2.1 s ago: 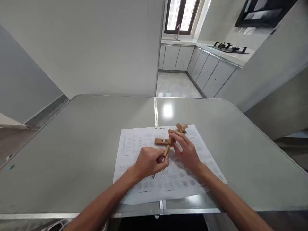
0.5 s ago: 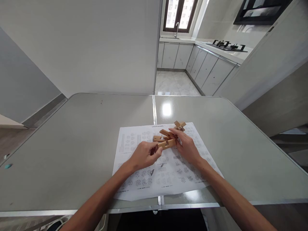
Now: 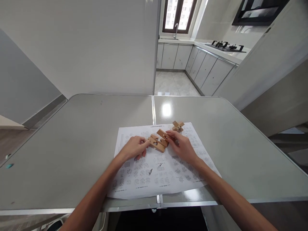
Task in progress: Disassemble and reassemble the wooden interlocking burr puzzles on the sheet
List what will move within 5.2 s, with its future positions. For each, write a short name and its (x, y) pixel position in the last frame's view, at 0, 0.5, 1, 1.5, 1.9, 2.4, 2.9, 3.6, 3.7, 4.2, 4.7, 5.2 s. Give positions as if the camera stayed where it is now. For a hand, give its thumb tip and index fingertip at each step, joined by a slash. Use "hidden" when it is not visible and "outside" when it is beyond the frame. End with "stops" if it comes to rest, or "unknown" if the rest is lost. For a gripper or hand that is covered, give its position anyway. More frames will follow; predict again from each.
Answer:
brown slotted wooden slat: (156, 144) (151, 144) (149, 147) (148, 144) (135, 140) (121, 136) stops
brown notched wooden slat: (158, 140) (158, 140) (153, 143) (152, 141) (129, 133) (125, 132) stops
brown slotted wooden slat: (163, 135) (164, 137) (159, 142) (155, 140) (133, 130) (130, 128) stops
small pale wooden burr puzzle: (178, 127) (178, 127) (178, 127) (178, 127) (178, 127) (178, 127) (176, 126) (175, 124) (175, 125) (158, 137) (160, 141) (159, 142)
left hand: (149, 143)/(145, 151) (147, 135)/(144, 137) (162, 154)/(155, 130) (157, 146)/(156, 135) (138, 131)/(132, 125) (156, 144)/(156, 145) (156, 147)/(157, 149) (157, 146)/(157, 149) (157, 146)/(157, 149) (163, 148)/(157, 129) (165, 152)/(160, 134) (163, 148)/(160, 140)
right hand: (169, 138)/(165, 134) (167, 138)/(165, 136) (166, 142)/(160, 137) (166, 142)/(162, 138) (166, 142)/(162, 139) (170, 134)/(167, 134) (174, 129)/(174, 125) (176, 127)/(178, 124) (177, 127)/(178, 124) (165, 144)/(163, 139) (166, 141)/(164, 139) (166, 144)/(163, 141)

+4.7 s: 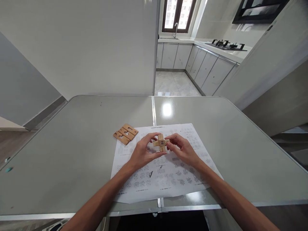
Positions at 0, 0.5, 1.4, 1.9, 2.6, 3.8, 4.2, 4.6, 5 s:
small pale wooden burr puzzle: (161, 143) (160, 144) (160, 145) (163, 147) (159, 141) (165, 143) (166, 144) (169, 146) (169, 147)
left hand: (167, 154)/(161, 136) (164, 151)/(161, 142) (160, 144)/(163, 143) (163, 149)/(162, 145) (162, 149)/(157, 135) (164, 154)/(161, 137) (170, 154)/(166, 133) (169, 153)/(168, 136) (168, 154)/(166, 135)
right hand: (168, 143)/(166, 141) (167, 146)/(164, 143) (165, 150)/(165, 143) (161, 155)/(160, 140) (164, 149)/(165, 135) (175, 133)/(171, 135) (172, 136)/(167, 134) (172, 137)/(168, 135) (172, 139)/(168, 135)

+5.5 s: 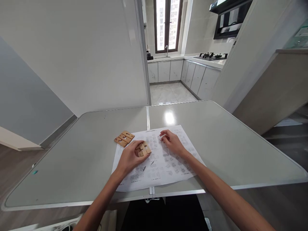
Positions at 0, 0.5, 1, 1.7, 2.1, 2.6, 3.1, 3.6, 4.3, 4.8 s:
brown slotted wooden slat: (120, 142) (120, 142) (120, 142) hidden hidden (136, 138) (139, 142) (143, 147) (142, 145) (141, 139)
brown notched wooden slat: (125, 138) (125, 138) (125, 138) hidden hidden (137, 136) (145, 143) (139, 138) stops
brown slotted wooden slat: (128, 135) (128, 135) (128, 135) (128, 136) (129, 135) (143, 137) (155, 144) (156, 143) (158, 142) (157, 138)
small pale wooden burr puzzle: (143, 150) (113, 151) (110, 151) stops
left hand: (148, 154)/(145, 143) (120, 152)/(113, 146) (117, 147)/(107, 142) (133, 142)/(129, 135) (132, 140)/(133, 136) (144, 145)/(145, 137) (154, 151)/(155, 138) (149, 158)/(148, 137) (144, 146)/(140, 146) (141, 139)/(143, 145)
right hand: (164, 138)/(161, 135) (163, 139)/(161, 136) (162, 139)/(160, 137) (162, 139)/(160, 137) (161, 139)/(160, 138) (162, 139)/(160, 138) (160, 139)/(159, 138) (156, 151)/(155, 136) (157, 149)/(157, 135) (156, 145)/(157, 132)

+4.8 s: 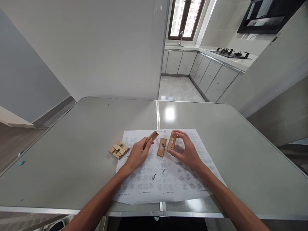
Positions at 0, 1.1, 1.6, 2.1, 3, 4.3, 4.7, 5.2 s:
brown slotted wooden slat: (151, 139) (165, 147) (166, 146) (166, 147) (170, 149) stops
brown slotted wooden slat: (172, 142) (171, 144) (173, 144) (173, 145) (165, 151) stops
left hand: (152, 140)/(152, 146) (161, 146)/(160, 155) (162, 145)/(159, 154) (162, 147)/(156, 155) (165, 148)/(163, 155) (165, 149)/(166, 157) (166, 149)/(164, 157) (165, 149)/(163, 158)
right hand: (169, 149)/(172, 134) (171, 158)/(172, 135) (174, 157)/(174, 136) (173, 161)/(172, 136) (165, 168)/(166, 141) stops

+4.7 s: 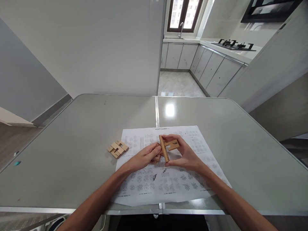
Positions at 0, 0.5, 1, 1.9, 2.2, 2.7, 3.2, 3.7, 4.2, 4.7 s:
brown slotted wooden slat: (169, 146) (169, 147) (160, 131) (156, 131) (159, 135) (165, 142) (167, 141) (181, 128) (193, 125) (195, 125)
brown notched wooden slat: hidden hidden (163, 147) (169, 137) (168, 142) (166, 150) (169, 148) (181, 130) (193, 128) (194, 127)
brown slotted wooden slat: (164, 149) (164, 149) (156, 137) (155, 138) (156, 141) (165, 147) (167, 145) (181, 131) (192, 128) (194, 128)
left hand: (164, 147)/(163, 155) (164, 147)/(162, 156) (155, 137)/(154, 145) (160, 142)/(161, 141) (163, 146)/(162, 145) (164, 153)/(164, 160) (166, 154)/(166, 159) (167, 153)/(169, 151) (165, 155)/(167, 156) (165, 155)/(167, 158)
right hand: (165, 167)/(165, 138) (165, 167)/(165, 139) (162, 161)/(163, 136) (174, 145)/(167, 134) (169, 152)/(166, 132) (165, 159)/(163, 137) (167, 156)/(166, 135) (177, 136)/(182, 124) (187, 129)/(195, 125) (189, 127)/(194, 126)

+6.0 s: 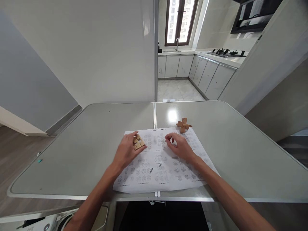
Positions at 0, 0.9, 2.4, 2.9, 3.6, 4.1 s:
small pale wooden burr puzzle: (138, 142) (159, 143) (159, 142) (159, 143) (151, 134) (159, 140)
left hand: (145, 146)/(138, 133) (157, 152)/(157, 137) (166, 151)/(158, 139) (165, 154)/(158, 142) (156, 137)/(151, 132) (164, 149)/(159, 134)
right hand: (167, 141)/(166, 142) (164, 152)/(163, 139) (163, 141)/(162, 139) (162, 143)/(163, 142) (160, 155)/(157, 138) (165, 142)/(161, 140)

